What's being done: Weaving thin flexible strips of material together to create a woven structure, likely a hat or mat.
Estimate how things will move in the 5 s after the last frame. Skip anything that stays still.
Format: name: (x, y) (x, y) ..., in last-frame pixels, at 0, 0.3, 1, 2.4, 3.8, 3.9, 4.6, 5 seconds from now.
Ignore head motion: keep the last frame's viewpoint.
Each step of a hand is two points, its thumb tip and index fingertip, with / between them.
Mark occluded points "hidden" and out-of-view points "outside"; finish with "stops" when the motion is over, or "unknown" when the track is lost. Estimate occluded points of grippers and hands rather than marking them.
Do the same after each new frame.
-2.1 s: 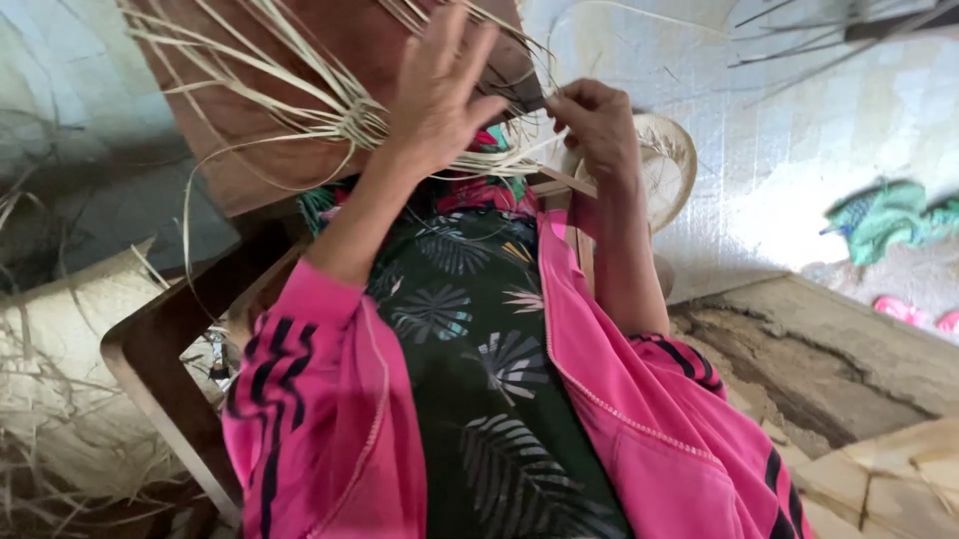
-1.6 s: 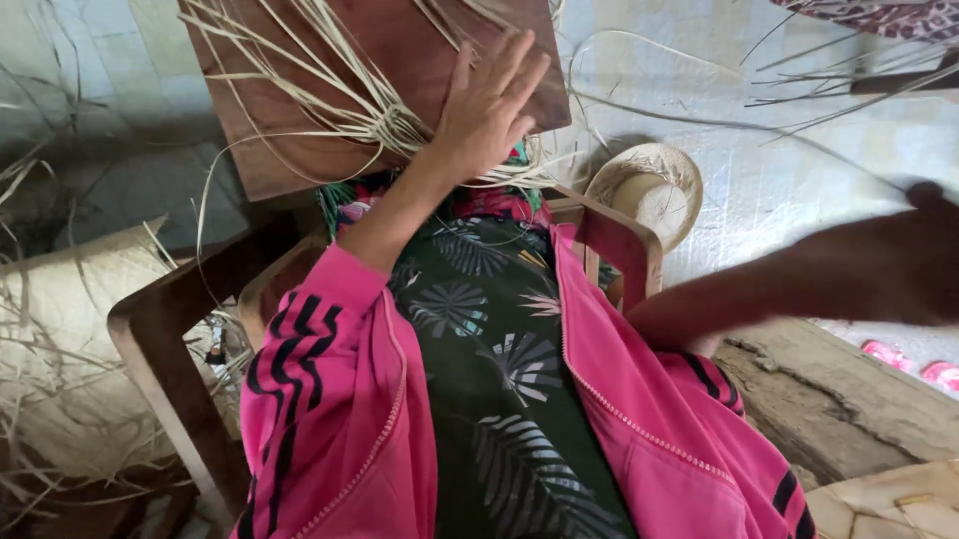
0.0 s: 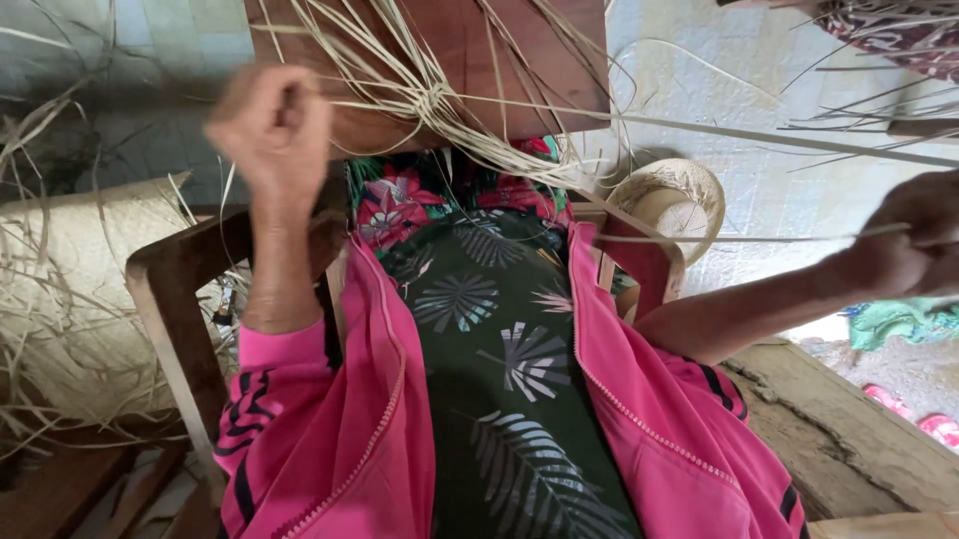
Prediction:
long pale straw strip: (674, 240) (475, 133) (474, 119) (461, 117) (481, 140) (480, 139) (385, 99) (453, 143)
left hand: (291, 78)/(312, 81) (378, 108)/(390, 109) (445, 121)/(431, 123) (422, 129)/(410, 141) (484, 148)/(484, 144) (477, 150)/(478, 151) (353, 119)/(365, 121) (435, 156)/(438, 163)
right hand: outside/(948, 223) (537, 122)/(526, 128) (497, 111)/(480, 115) (514, 108)/(495, 117) (487, 151)/(499, 163) (483, 151)/(496, 163) (740, 118)/(726, 68) (464, 148)/(470, 153)

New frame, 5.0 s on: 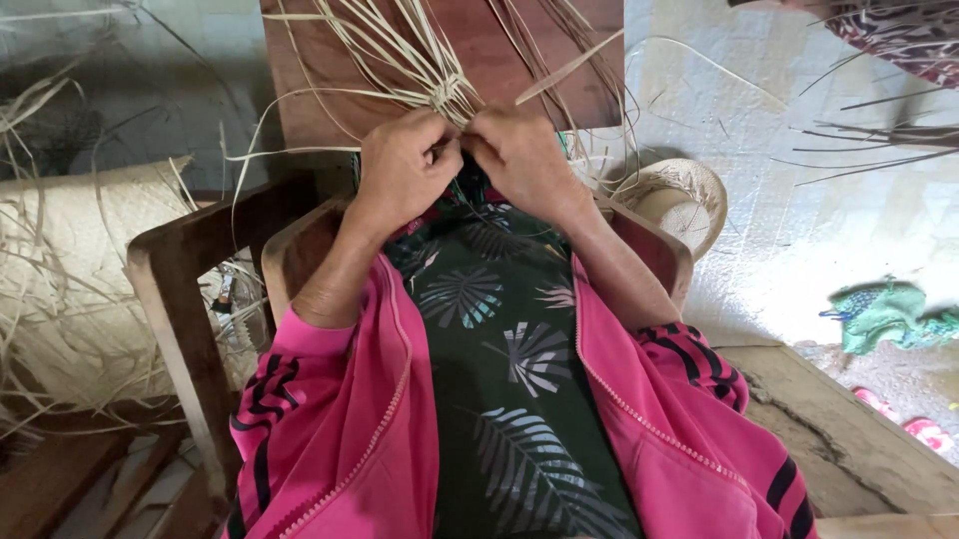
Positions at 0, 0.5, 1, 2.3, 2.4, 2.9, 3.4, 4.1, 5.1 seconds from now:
long pale straw strip: (463, 132) (460, 122) (484, 131) (448, 140) (436, 145) (445, 139) (468, 156) (416, 62) (462, 71)
left hand: (443, 144)/(446, 152) (381, 101)/(391, 105) (464, 143)/(460, 152) (480, 164)/(514, 125) (484, 126)/(513, 120) outside outside/(256, 12) outside (384, 93)/(382, 106)
right hand: (473, 136)/(480, 143) (541, 155)/(545, 163) (506, 141)/(479, 120) (510, 177)/(503, 179) (490, 182)/(489, 188) (613, 236)/(593, 220) (700, 281)/(686, 280) (632, 168)/(645, 133) (590, 27)/(593, 9)

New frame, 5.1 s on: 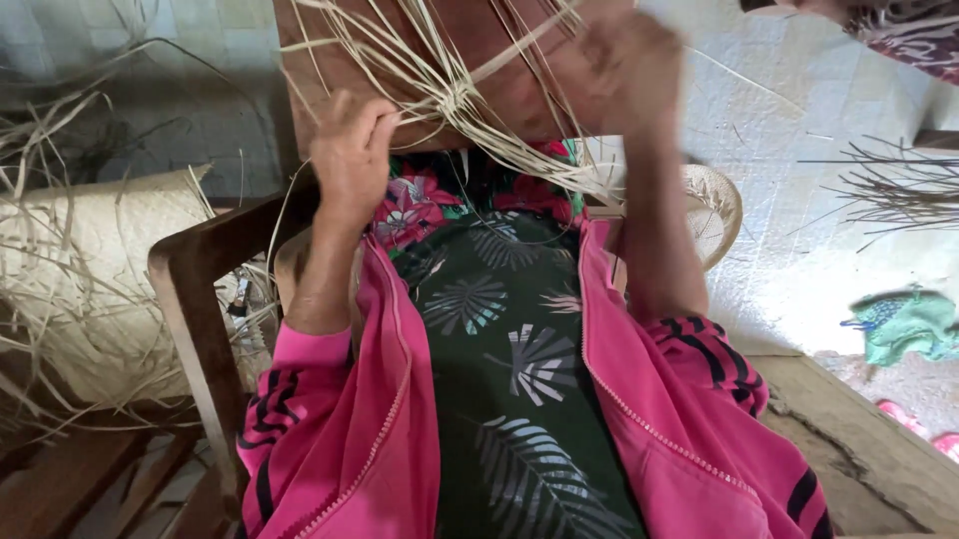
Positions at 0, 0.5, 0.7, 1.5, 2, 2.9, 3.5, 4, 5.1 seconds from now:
partly woven bundle of pale straw strips: (456, 102) (450, 113) (449, 110) (433, 112) (440, 113) (457, 115) (451, 117) (453, 115) (448, 121)
left hand: (391, 104)/(389, 116) (427, 111)/(425, 112) (426, 110)/(424, 119) (422, 117)/(412, 138) (424, 114)/(433, 120) (442, 113)/(443, 123) (444, 113)/(442, 120) (447, 114)/(440, 127) (444, 123)/(431, 142)
right hand: (595, 35)/(598, 18) (456, 137)/(452, 134) (456, 139)/(450, 139) (429, 102)/(442, 110) (438, 128)/(435, 127) (461, 132)/(470, 144) (460, 108)/(436, 115) (442, 97)/(423, 86) (454, 145)/(456, 144)

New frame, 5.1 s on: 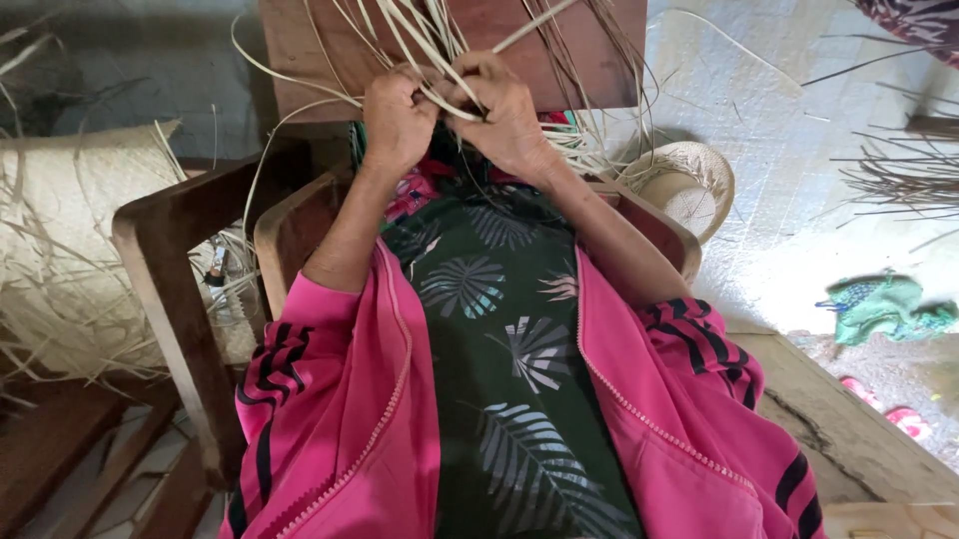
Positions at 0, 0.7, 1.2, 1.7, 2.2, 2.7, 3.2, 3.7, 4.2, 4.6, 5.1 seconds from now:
partly woven bundle of pale straw strips: (447, 87) (453, 78) (454, 84) (460, 78) (452, 82) (461, 81) (461, 88) (465, 85) (452, 89) (463, 87) (464, 79)
left hand: (441, 89)/(427, 109) (445, 62)/(432, 87) (441, 73)/(452, 72) (455, 68)/(447, 73) (428, 91)/(436, 93) (447, 75)/(451, 90) (444, 79)/(444, 92) (454, 81)/(436, 101) (444, 74)/(456, 80) (447, 79)/(435, 94) (452, 73)/(447, 82)
right hand: (453, 114)/(455, 114) (467, 83)/(484, 98) (464, 68)/(441, 67) (463, 52)/(462, 36) (456, 97)/(464, 96) (478, 94)/(503, 118) (472, 91)/(471, 109) (474, 60)/(500, 70) (465, 105)/(482, 107) (503, 108)/(503, 109) (516, 178)/(552, 120)

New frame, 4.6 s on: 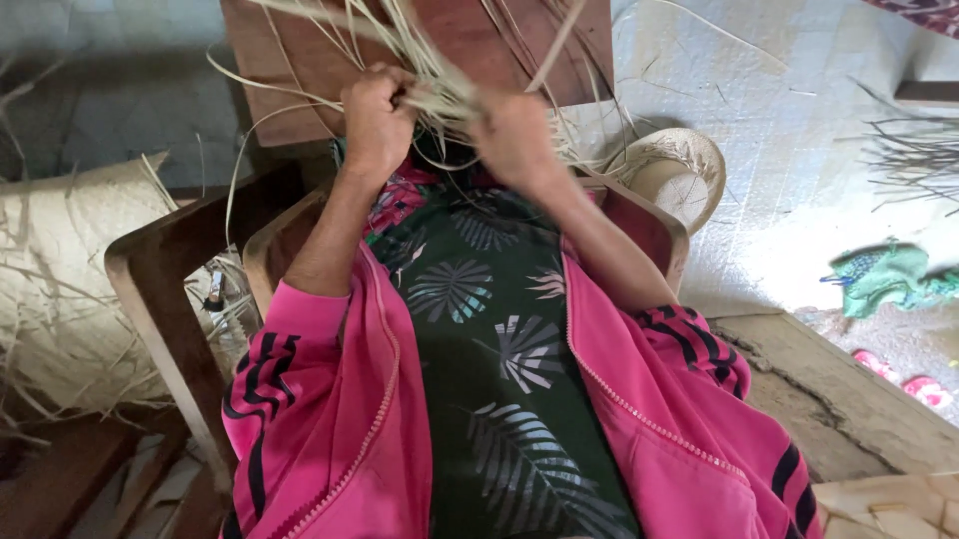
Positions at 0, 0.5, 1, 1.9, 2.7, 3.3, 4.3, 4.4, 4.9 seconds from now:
partly woven bundle of pale straw strips: (435, 96) (435, 87) (424, 88) (415, 84) (424, 72) stops
thin pale straw strip: hidden hidden hidden hidden hidden (635, 102) (583, 114) (569, 118) (476, 121)
left hand: (418, 89)/(408, 105) (422, 83)/(418, 92) (409, 70)/(408, 81) (372, 108)/(375, 94) (407, 68)/(391, 66) (359, 65)/(363, 70) (225, 40)/(257, 64) (284, 39)/(308, 49) (458, 94)/(446, 118)
right hand: (476, 112)/(477, 113) (489, 181)/(520, 121) (442, 116)/(435, 101) (441, 113)/(428, 102) (551, 177)/(552, 176) (646, 127)/(633, 137) (584, 126)/(583, 143) (571, 122)/(569, 141) (490, 134)/(484, 142)

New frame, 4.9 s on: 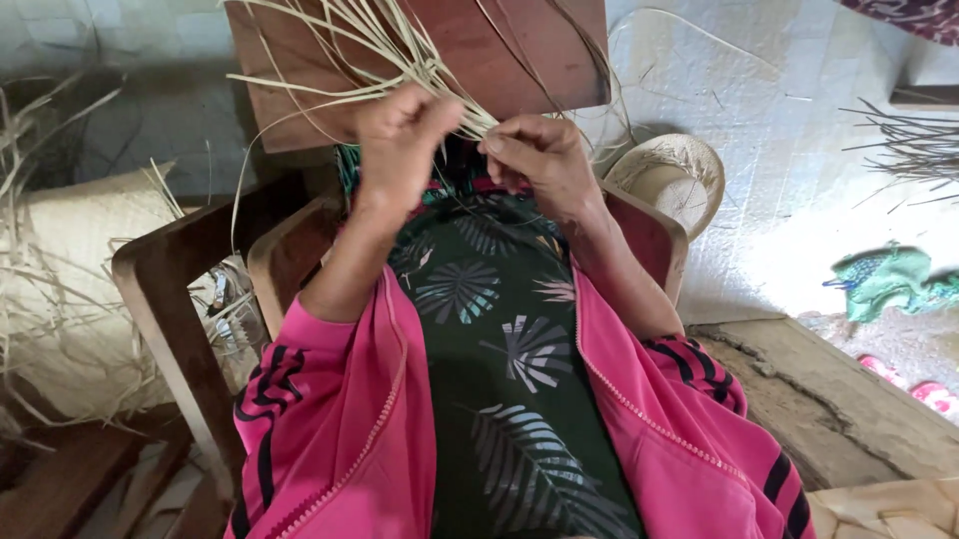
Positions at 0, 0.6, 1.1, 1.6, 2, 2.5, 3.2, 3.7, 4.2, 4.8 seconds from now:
thin pale straw strip: (475, 127) (487, 122) (486, 136) (490, 131) (400, 99) (474, 125) (478, 126) (505, 145) (468, 136) (486, 159)
left hand: (457, 101)/(446, 125) (482, 115)/(485, 123) (469, 137)/(468, 152) (403, 73)/(415, 92) (393, 91)/(396, 110) (452, 132)/(435, 142) (317, 50)/(329, 76) (442, 108)/(451, 124) (405, 90)/(418, 106) (149, 14)/(152, 16)
right hand: (489, 140)/(484, 148) (490, 135)/(493, 154) (492, 146)/(492, 160) (564, 161)/(561, 172) (632, 121)/(667, 90) (480, 137)/(506, 159) (612, 194)/(603, 205) (527, 155)/(522, 168) (502, 165)/(495, 178) (579, 207)/(571, 212)

